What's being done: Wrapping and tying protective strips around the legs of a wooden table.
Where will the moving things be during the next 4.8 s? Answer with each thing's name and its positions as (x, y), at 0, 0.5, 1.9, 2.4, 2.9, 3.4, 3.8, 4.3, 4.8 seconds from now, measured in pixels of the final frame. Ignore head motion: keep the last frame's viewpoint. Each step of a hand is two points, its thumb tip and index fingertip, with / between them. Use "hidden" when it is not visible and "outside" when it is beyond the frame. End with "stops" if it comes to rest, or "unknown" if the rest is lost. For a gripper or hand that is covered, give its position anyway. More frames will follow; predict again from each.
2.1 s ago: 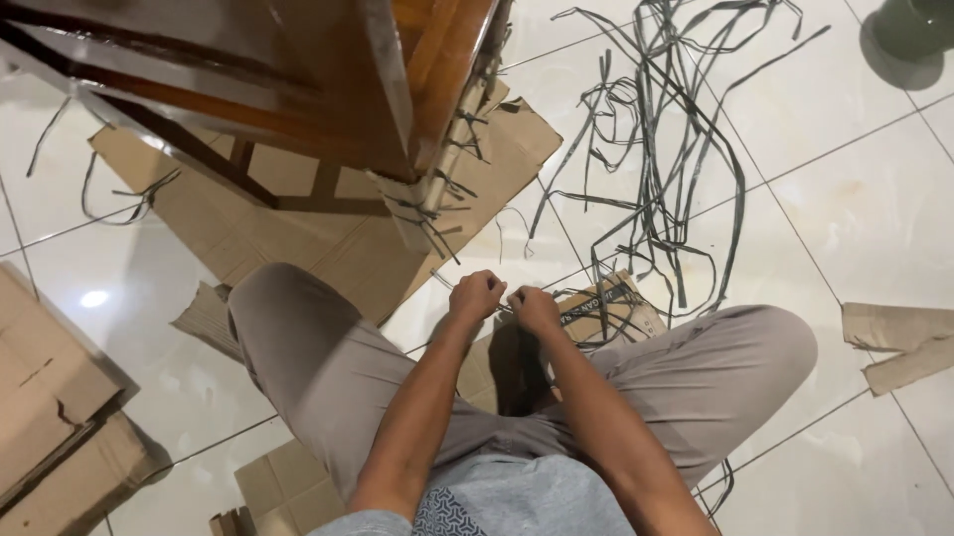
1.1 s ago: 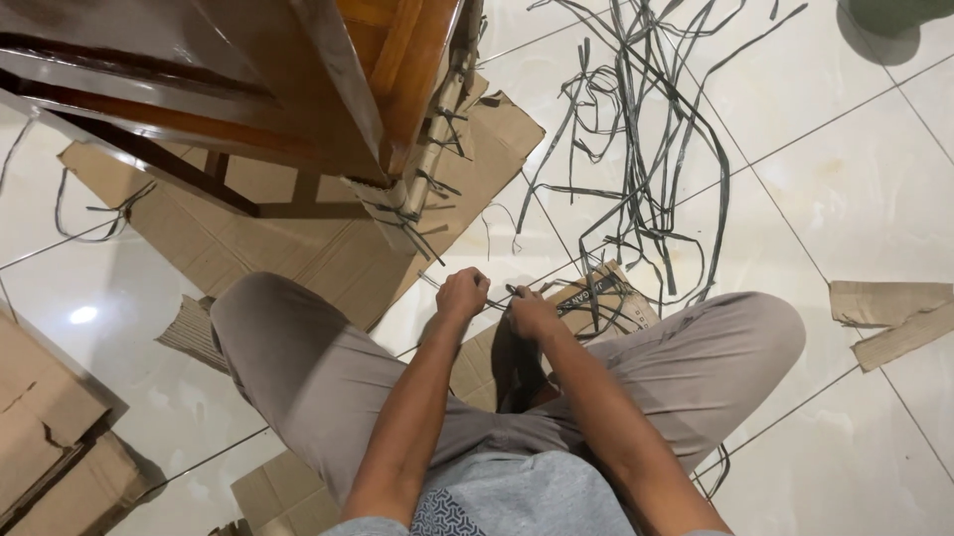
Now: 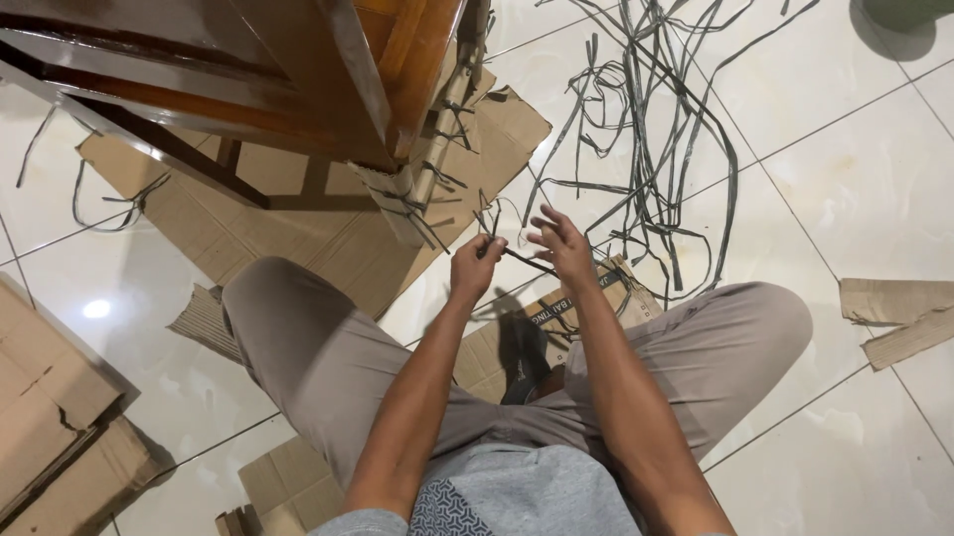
dark plastic tying strip: (514, 255) (508, 253) (460, 258) (421, 204) (402, 230) (402, 238) (410, 248) (407, 258) (405, 266)
dark plastic tying strip: (489, 217) (493, 225) (462, 262) stops
left hand: (501, 244)/(504, 246) (504, 245)/(504, 243) (441, 249)/(450, 247) (346, 229)/(357, 230) (375, 226)/(381, 200) (371, 232)/(372, 237) (396, 241)/(398, 242) (404, 246)/(407, 253) (405, 249)/(404, 254)
right hand: (543, 229)/(542, 206) (516, 257)/(518, 252) (472, 266)/(477, 266) (489, 198)/(490, 205) (406, 213)/(400, 196) (429, 217)/(431, 227) (416, 243)/(420, 246) (409, 255)/(416, 259) (405, 275)/(405, 274)

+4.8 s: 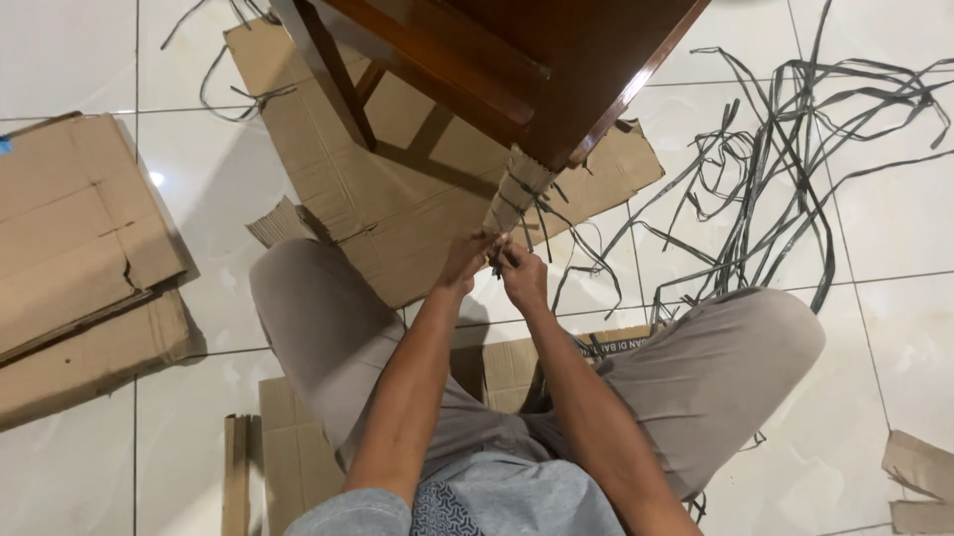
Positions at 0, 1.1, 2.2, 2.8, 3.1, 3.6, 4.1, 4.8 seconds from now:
dark plastic tying strip: (498, 250) (498, 246) (500, 244) (501, 240) (502, 242) (501, 243) (509, 232) (512, 229)
left hand: (504, 235)/(500, 239) (498, 251)/(501, 244) (498, 234)/(497, 235) (498, 252)/(501, 237) (503, 250)/(500, 245) (489, 250)/(489, 247) (485, 235)/(490, 214) (490, 243)/(503, 228)
right hand: (496, 258)/(494, 257) (504, 249)/(499, 239) (509, 240)/(509, 246) (508, 244)/(505, 240) (513, 248)/(511, 242) (513, 246)/(519, 247) (530, 237)/(534, 240) (536, 232)/(538, 240)

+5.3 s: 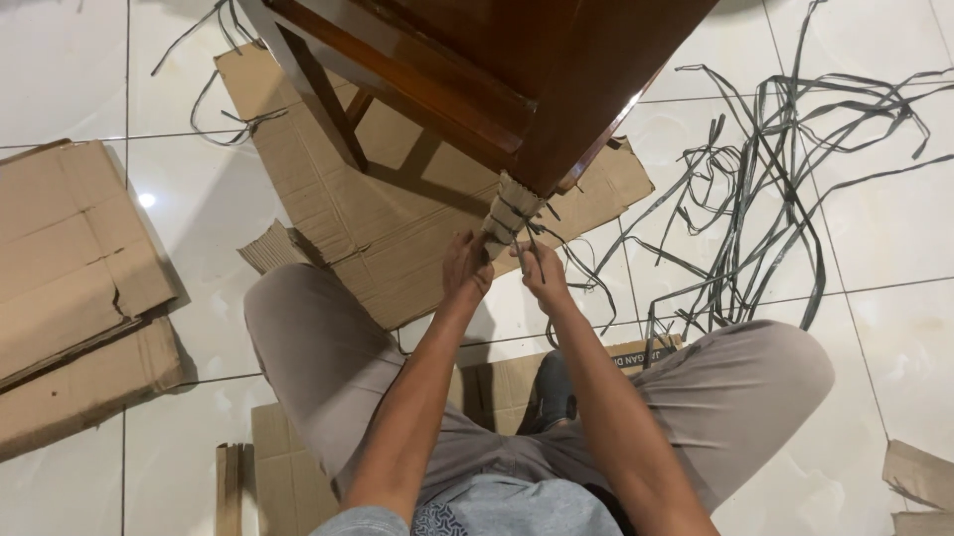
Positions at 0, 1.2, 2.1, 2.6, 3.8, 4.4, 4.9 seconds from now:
left hand: (485, 260)/(491, 241) (498, 254)/(495, 254) (505, 249)/(500, 253) (500, 244)/(500, 245) (497, 253)/(502, 245) stops
right hand: (523, 252)/(512, 255) (510, 253)/(503, 246) stops

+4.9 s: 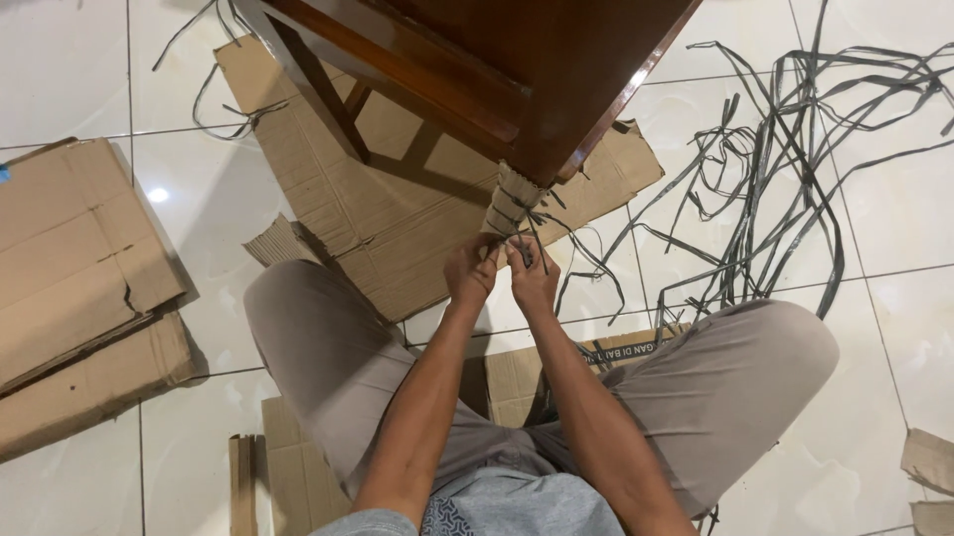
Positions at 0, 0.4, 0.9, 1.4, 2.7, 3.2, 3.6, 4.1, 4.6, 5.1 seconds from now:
dark plastic tying strip: (593, 270) (593, 270) (593, 270) (593, 270) (573, 276) (544, 291) (536, 295) (531, 291) (522, 270) (517, 250)
left hand: (496, 248)/(495, 244) (496, 243)/(492, 241) (493, 240)/(491, 238) (505, 259)/(503, 256) (542, 301)/(543, 296) (544, 277)/(541, 281) (534, 269)/(522, 272) (527, 276)/(523, 274) (462, 244)/(464, 247) (488, 240)/(496, 227)
right hand: (510, 249)/(510, 242) (524, 246)/(520, 255) (523, 248)/(519, 256) (513, 274)/(511, 277) (596, 303)/(597, 296) (541, 299)/(537, 300) (529, 321)/(539, 324) (530, 288)/(533, 289) (548, 279)/(545, 291) (532, 238)/(534, 241)

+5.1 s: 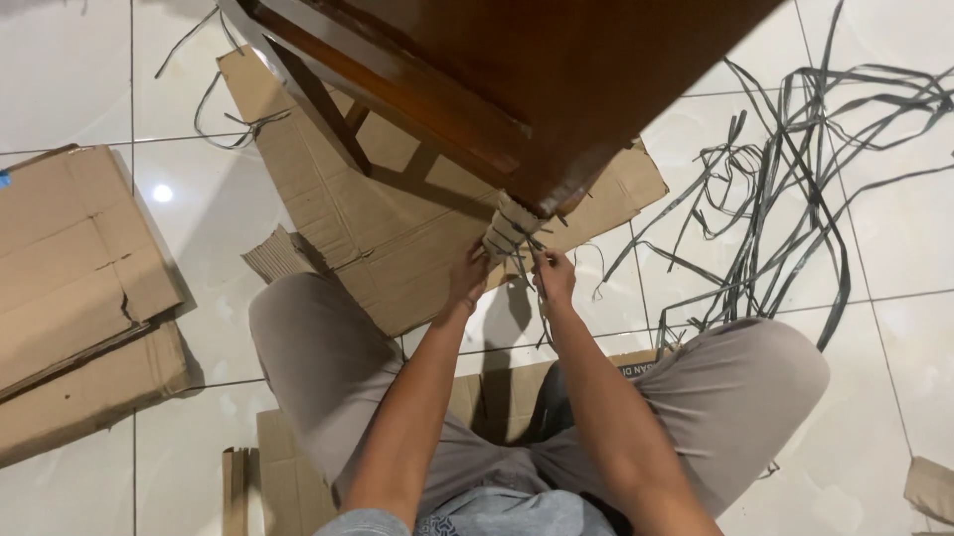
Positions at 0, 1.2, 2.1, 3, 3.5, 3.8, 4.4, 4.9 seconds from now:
dark plastic tying strip: (522, 268) (510, 277) (499, 281) stops
left hand: (492, 257)/(500, 243) (485, 266)/(482, 263) (500, 267)/(497, 271) (497, 281)/(494, 280) (480, 262)/(480, 258) (499, 270)/(497, 270) stops
right hand: (537, 254)/(539, 257) (535, 265)/(533, 273) (501, 289)/(505, 295) (498, 265)/(505, 262) (507, 268)/(503, 263) (506, 282)/(498, 269) (502, 279)/(501, 279) (501, 279)/(506, 283)

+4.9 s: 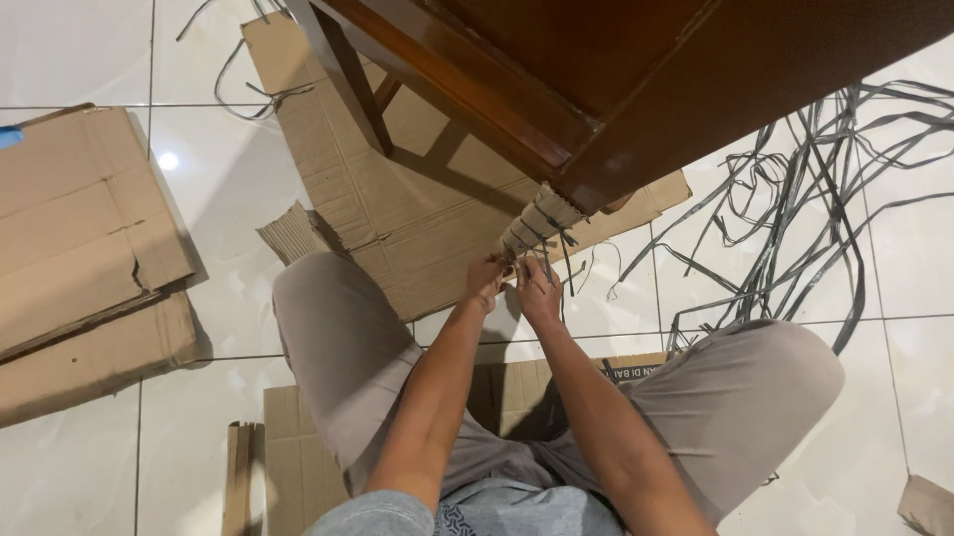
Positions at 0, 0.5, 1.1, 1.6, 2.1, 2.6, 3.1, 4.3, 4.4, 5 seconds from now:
right hand: (517, 264)/(521, 269) (523, 264)/(527, 275) (523, 272)/(523, 265) (530, 259)/(537, 251) (538, 254)/(538, 249) (538, 261)/(537, 254) (524, 271)/(523, 279) (524, 257)/(525, 256) stops

